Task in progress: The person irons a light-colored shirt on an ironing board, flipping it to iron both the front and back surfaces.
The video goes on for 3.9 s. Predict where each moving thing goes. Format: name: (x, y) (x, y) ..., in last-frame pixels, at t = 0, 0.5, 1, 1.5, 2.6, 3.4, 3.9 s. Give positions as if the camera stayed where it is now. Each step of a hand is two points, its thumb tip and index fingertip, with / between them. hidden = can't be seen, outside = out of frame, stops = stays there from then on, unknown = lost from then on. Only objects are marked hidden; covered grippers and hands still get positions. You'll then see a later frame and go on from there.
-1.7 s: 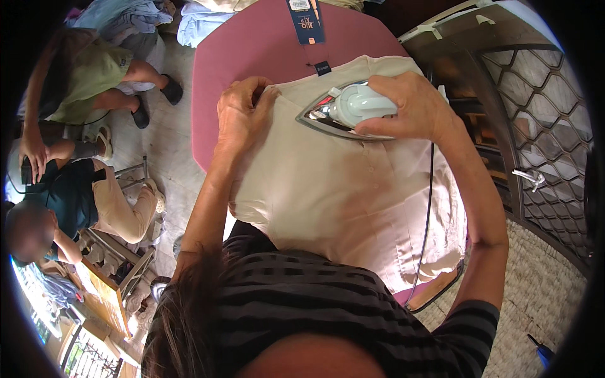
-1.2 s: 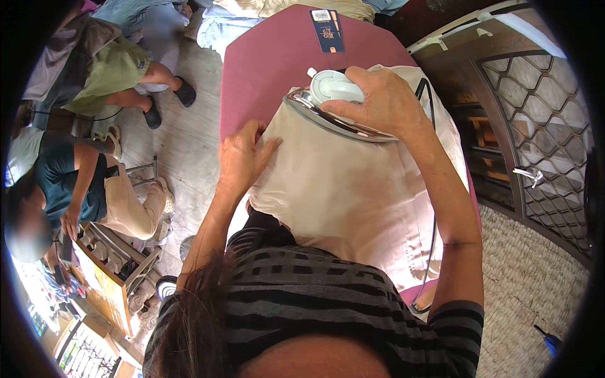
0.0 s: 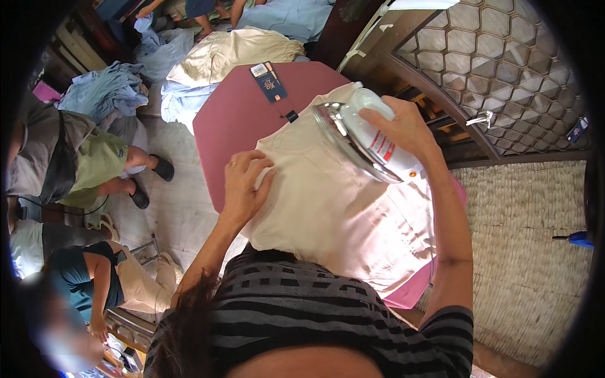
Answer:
white clothes iron: (371, 138) (363, 110) (359, 101) (373, 109) (512, 250) hidden hidden
left hand: (270, 170)/(269, 161) (314, 98)/(314, 94) (308, 93)/(309, 92) (343, 170)/(335, 160) (429, 257)/(453, 220) (334, 236)/(339, 221) (298, 225)/(295, 213)
right hand: (360, 115)/(369, 115) (350, 91)/(368, 98) (357, 90)/(367, 92) (361, 75)/(368, 74) (538, 220)/(523, 230) (459, 213)/(463, 211) (468, 203)/(486, 203)

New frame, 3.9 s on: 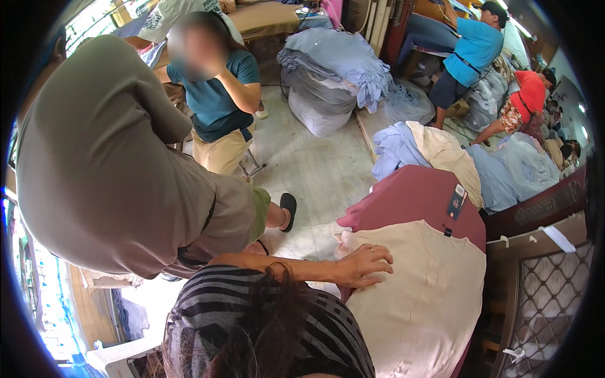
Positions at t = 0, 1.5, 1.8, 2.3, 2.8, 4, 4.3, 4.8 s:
cream short-sleeved shirt: (416, 298) (395, 306) (395, 309) (410, 326) outside outside (276, 350) outside
left hand: (378, 281)/(389, 273) (327, 312)/(328, 307) (346, 314)/(330, 308) (367, 235)/(377, 242) (465, 313)/(480, 314) outside (317, 344)/(318, 345) outside
right hand: outside (467, 335)/(474, 336) (461, 338)/(465, 341) outside unknown

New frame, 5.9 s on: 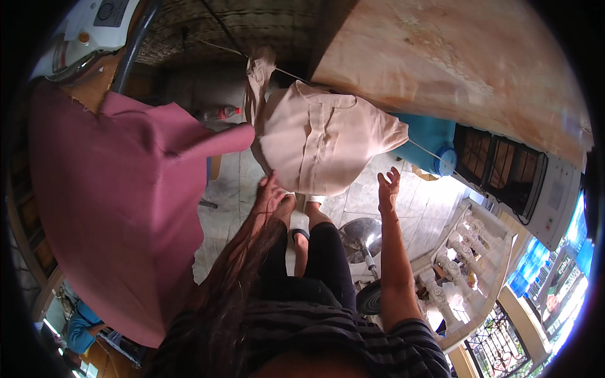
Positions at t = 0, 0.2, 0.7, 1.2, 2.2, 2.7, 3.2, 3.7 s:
cream short-sleeved shirt: (320, 140) (327, 142) (314, 156) (328, 161) (323, 163) (326, 164) (321, 152) (322, 153)
left hand: (281, 174)/(269, 171) (296, 175)/(287, 173) (288, 189)/(271, 191) (316, 129)/(323, 107) (310, 149)/(309, 143) (318, 153)/(307, 133) (318, 155)/(304, 133) (306, 122)/(299, 103)
right hand: (381, 176)/(394, 169) (373, 155)/(386, 144) (340, 112)/(341, 110) (337, 130)/(335, 127) (309, 131)/(308, 118) (314, 138)/(308, 122) (340, 101)/(338, 91) (352, 121)/(351, 106)

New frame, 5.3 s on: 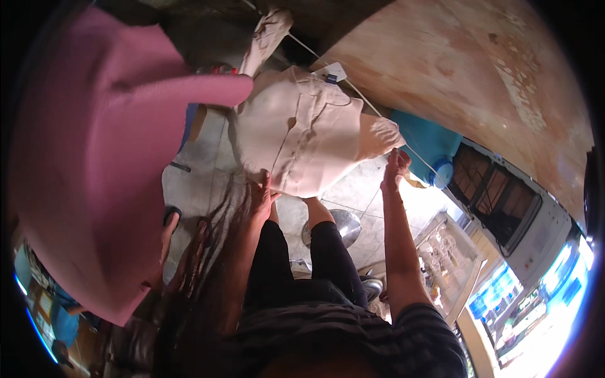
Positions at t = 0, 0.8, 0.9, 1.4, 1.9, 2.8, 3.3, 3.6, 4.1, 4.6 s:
cream short-sleeved shirt: (302, 132) (284, 146) (266, 156) (271, 152) (265, 162) (259, 157) (268, 192) stops
left hand: (266, 172)/(253, 167) (277, 165)/(253, 158) (276, 166)/(249, 159) (283, 164)/(260, 159) (283, 162)/(263, 161) (280, 155)/(264, 151) (279, 194)/(266, 184) (211, 282)/(206, 273) (91, 310)/(87, 311) (92, 304)/(93, 306)
right hand: (392, 146)/(400, 148) (273, 102)/(277, 76) (254, 76)/(256, 48) (257, 62)/(250, 40) (252, 51)/(253, 31) (258, 53)/(265, 34) (304, 134)/(300, 114) outside/(189, 368) unknown

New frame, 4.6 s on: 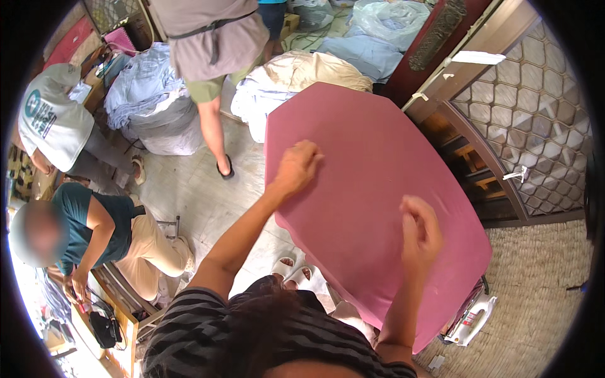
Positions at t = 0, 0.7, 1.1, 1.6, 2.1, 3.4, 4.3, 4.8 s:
cream short-sleeved shirt: (312, 71) (312, 71) (295, 68) (303, 49) (365, 54) (384, 183) (383, 198) (363, 163)
left hand: (314, 155)/(310, 154) (253, 99)/(253, 93) (269, 87)/(271, 83) (265, 66)/(268, 59) outside (319, 184)/(314, 187) (263, 170)/(259, 166) unknown
right hand: (406, 223)/(410, 209) (302, 112)/(302, 107) (298, 95)/(300, 85) (348, 43)/(342, 37) (525, 45)/(519, 32) (444, 272)/(444, 265) (514, 232)/(511, 226) unknown

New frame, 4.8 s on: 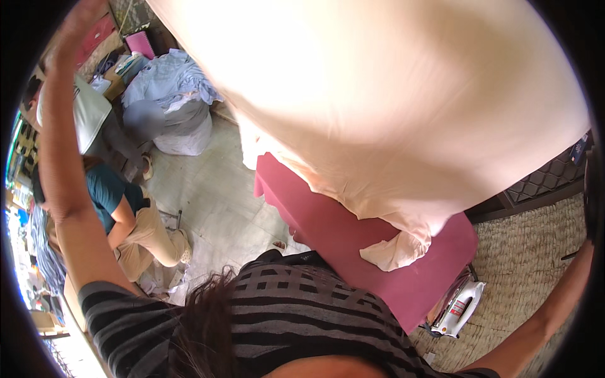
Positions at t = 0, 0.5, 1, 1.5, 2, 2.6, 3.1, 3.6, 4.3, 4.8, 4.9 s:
cream short-sleeved shirt: (337, 138) (309, 93) (265, 34) (370, 205) (371, 201) (358, 189) (365, 192) (380, 201) (388, 205) (394, 209) (392, 207)

